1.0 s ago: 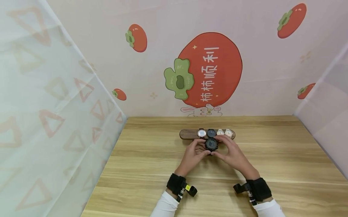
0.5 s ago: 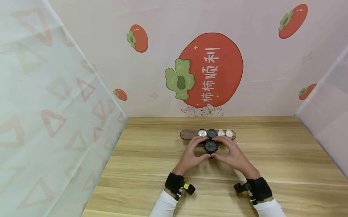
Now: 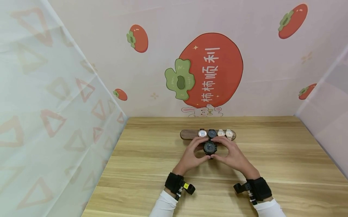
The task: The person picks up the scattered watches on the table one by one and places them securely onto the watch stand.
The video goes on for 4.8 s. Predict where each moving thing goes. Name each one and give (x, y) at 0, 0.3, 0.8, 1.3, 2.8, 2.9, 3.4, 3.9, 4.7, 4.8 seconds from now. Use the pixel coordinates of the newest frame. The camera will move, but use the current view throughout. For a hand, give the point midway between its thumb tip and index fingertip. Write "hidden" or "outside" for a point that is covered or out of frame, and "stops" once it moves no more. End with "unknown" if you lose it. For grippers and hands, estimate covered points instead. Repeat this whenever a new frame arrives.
chunky black sports watch: (210, 148) (209, 148) (208, 148) (204, 147) (196, 144) (195, 144) (190, 143) (186, 143) (181, 141) (180, 141)
left hand: (208, 149) (207, 148) (206, 148) (202, 147) (194, 144) (193, 144) (187, 143) (183, 143) (178, 142) (177, 141)
right hand: (209, 149) (209, 149) (216, 144) (230, 137) stops

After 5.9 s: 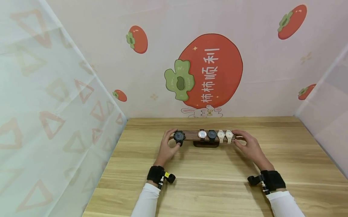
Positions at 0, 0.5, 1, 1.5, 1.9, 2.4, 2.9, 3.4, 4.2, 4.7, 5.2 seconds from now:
chunky black sports watch: (179, 136) (181, 135) (183, 135) (185, 135) (186, 135) (190, 134) stops
left hand: (176, 137) (179, 135) (180, 135) (182, 135) (185, 135) (187, 135) (189, 134) (188, 135) (166, 135) (155, 134) (153, 136)
right hand: (231, 137) (231, 137) (231, 137) (231, 136) (231, 137) (231, 136) (231, 136) (231, 136) (252, 132) (263, 133) (262, 134)

